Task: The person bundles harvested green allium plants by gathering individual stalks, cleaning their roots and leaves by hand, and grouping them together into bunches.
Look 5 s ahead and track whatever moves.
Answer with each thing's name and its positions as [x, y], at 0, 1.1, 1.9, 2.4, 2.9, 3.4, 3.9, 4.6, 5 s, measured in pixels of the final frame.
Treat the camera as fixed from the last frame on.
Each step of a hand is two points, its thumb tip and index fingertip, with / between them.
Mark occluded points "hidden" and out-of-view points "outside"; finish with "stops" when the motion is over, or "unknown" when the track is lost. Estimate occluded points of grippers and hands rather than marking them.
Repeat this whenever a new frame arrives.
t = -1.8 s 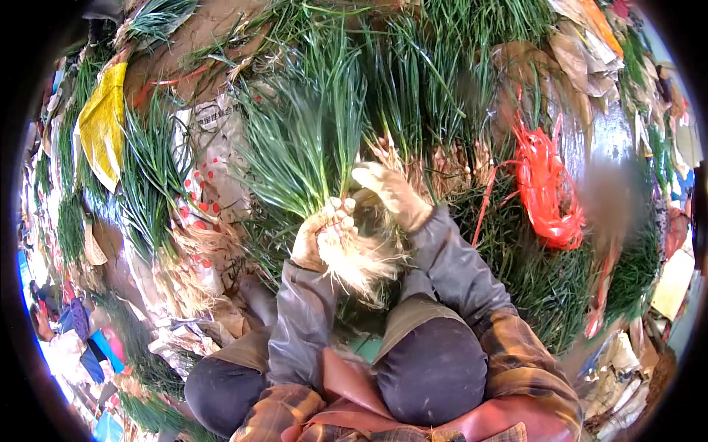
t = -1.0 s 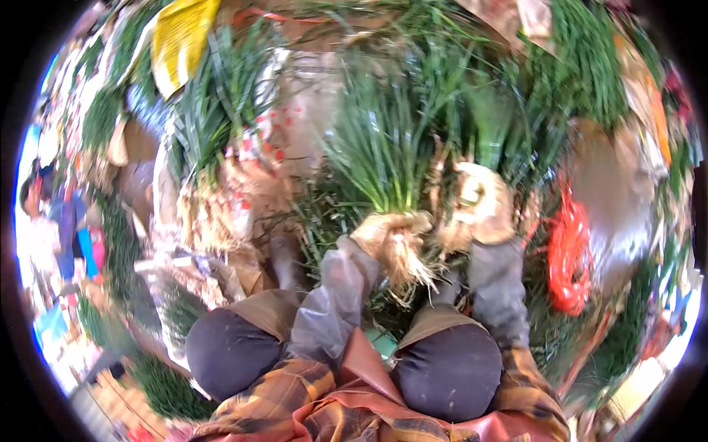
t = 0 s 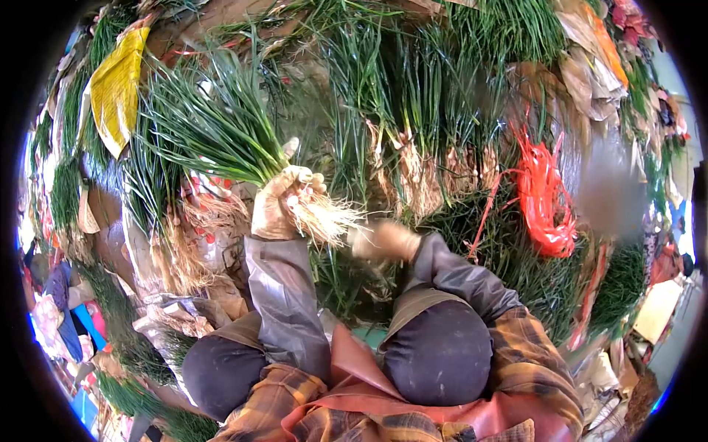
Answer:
thick bunch of green onions: [246, 152] [325, 163] [330, 161] [328, 159] [328, 155] [329, 155] [322, 164] [337, 158] [290, 158]
left hand: [290, 172]/[296, 147] [347, 191]/[355, 188] [354, 187]/[365, 181] [341, 188]/[355, 170] [342, 189]/[352, 182] [324, 195]/[336, 187] [336, 197]/[351, 188] [354, 197]/[360, 193] [306, 183]/[318, 156]
right hand: [372, 214]/[366, 201] [392, 155]/[390, 150] [385, 171]/[381, 167] [408, 140]/[404, 143] [385, 174]/[382, 166] [382, 144]/[379, 145] [378, 164]/[370, 167] [388, 145]/[390, 148] [401, 151]/[408, 158]

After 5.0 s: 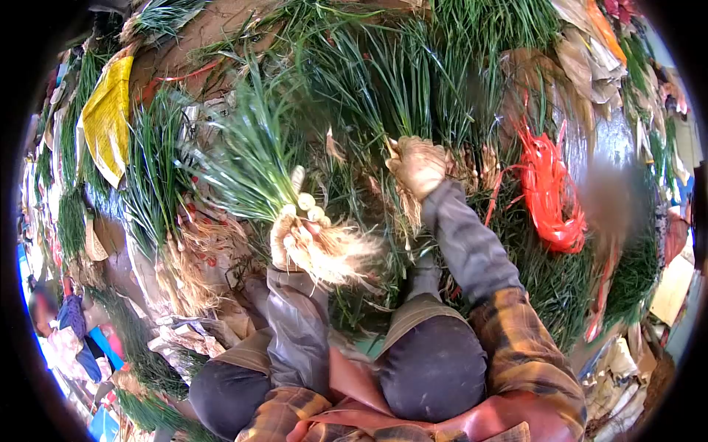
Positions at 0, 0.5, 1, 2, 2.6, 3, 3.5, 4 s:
thick bunch of green onions: [269, 186] [307, 184] [306, 186] [298, 185] [309, 178] [313, 183] [272, 188] [298, 184]
left hand: [287, 211]/[299, 178] [326, 209]/[340, 207] [319, 215]/[334, 204] [314, 210]/[331, 195] [327, 213]/[340, 205] [337, 223]/[348, 215] [292, 215]/[304, 185] [323, 214]/[337, 205]
right hand: [391, 160]/[400, 166] [361, 186]/[363, 170] [364, 170]/[352, 155] [384, 152]/[392, 155] [339, 173]/[340, 174] [354, 174]/[360, 177] [394, 146]/[398, 142] [344, 188]/[344, 188]

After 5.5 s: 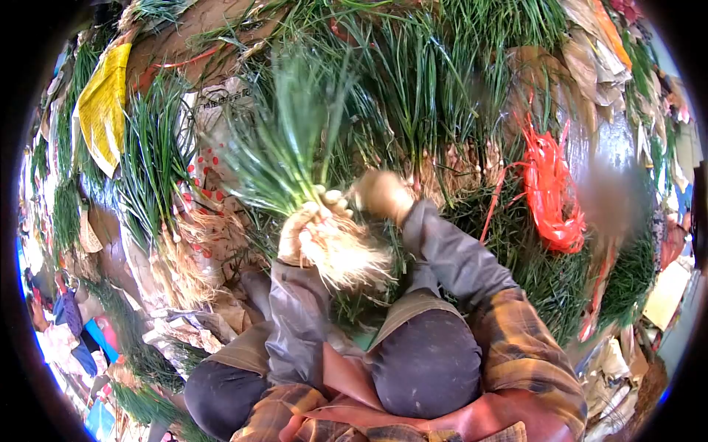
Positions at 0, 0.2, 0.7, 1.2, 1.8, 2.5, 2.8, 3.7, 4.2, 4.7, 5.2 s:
thick bunch of green onions: [293, 171] [275, 176] [291, 177] [322, 177] [306, 178] [295, 178] [297, 177] [298, 176] [319, 175] [323, 163] hidden
left hand: [313, 205]/[325, 189] [293, 207]/[305, 182] [308, 206]/[323, 184] [348, 211]/[360, 202] [322, 211]/[335, 193] [313, 209]/[324, 196] [320, 209]/[330, 194] [306, 215]/[332, 184] [336, 220]/[356, 204] [328, 206]/[353, 182] unknown
right hand: [371, 202]/[373, 190] [370, 182]/[378, 174] [411, 163]/[419, 165] [380, 173]/[379, 178] [371, 174]/[377, 172] [357, 168]/[356, 170] [386, 158]/[395, 143] [408, 180]/[417, 181] [372, 197]/[378, 177] [400, 196]/[405, 191] [584, 341]/[551, 355]

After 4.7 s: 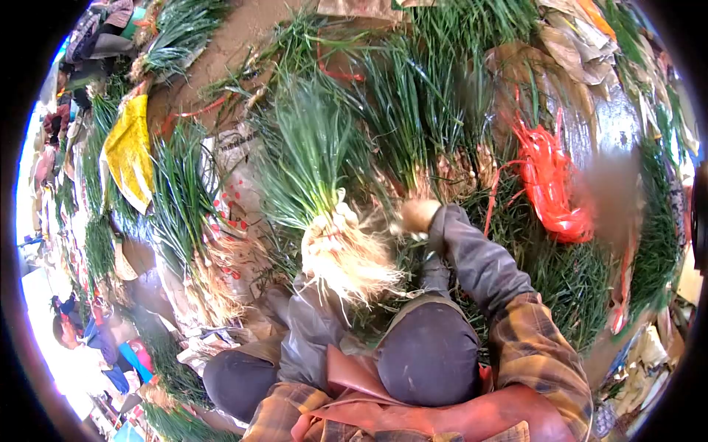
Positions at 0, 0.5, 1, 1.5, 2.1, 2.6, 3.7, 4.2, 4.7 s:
thick bunch of green onions: [314, 188] [119, 118] [61, 346] [73, 375] hidden [156, 416] [269, 396] [262, 390] [262, 390]
right hand: [395, 209]/[402, 205] [486, 300]/[451, 312] [150, 391]/[106, 316] [238, 347]/[213, 321] unknown

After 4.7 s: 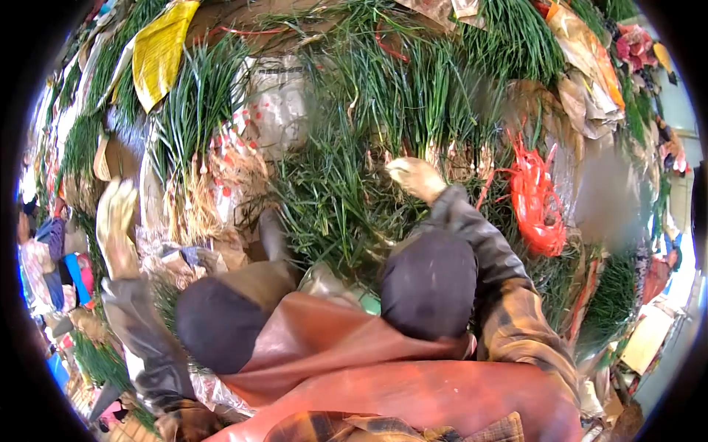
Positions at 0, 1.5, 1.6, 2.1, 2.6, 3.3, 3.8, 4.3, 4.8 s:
slim bunch of green onions: hidden [420, 142] [413, 137] [380, 128] [362, 136] [343, 121] [356, 138] [358, 137] [330, 134]
left hand: [116, 204]/[124, 186] [405, 174]/[419, 187] [408, 174]/[418, 185] [382, 148]/[391, 157] [373, 152]/[383, 155] [357, 132]/[367, 131] [370, 160]/[379, 164] [373, 155]/[384, 159] [349, 148]/[360, 141]
right hand: [399, 178]/[397, 167] [423, 148]/[409, 148] [408, 153]/[400, 155] [420, 176]/[425, 180] [391, 154]/[392, 156] [374, 168]/[385, 168] [387, 141]/[380, 148] [391, 160]/[391, 158] [389, 143]/[398, 142]

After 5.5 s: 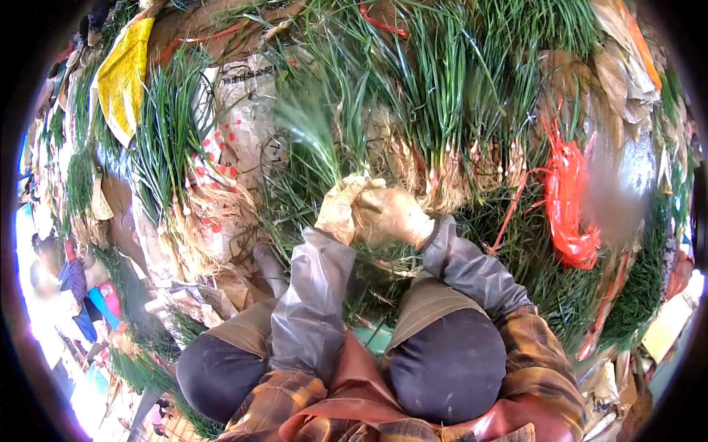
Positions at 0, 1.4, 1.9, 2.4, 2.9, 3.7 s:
slim bunch of green onions: [332, 155] [316, 162] [331, 162] [346, 163] [331, 155] [328, 154]
left hand: [355, 177]/[364, 172] [348, 181]/[357, 172] [360, 191]/[360, 186] [364, 204]/[375, 197] [341, 198]/[357, 193] [361, 182]/[363, 177]
right hand: [364, 202]/[364, 198] [384, 110]/[386, 118] [414, 130]/[402, 138] [412, 134]/[403, 138] [368, 180]/[358, 180] [376, 184]/[376, 181]

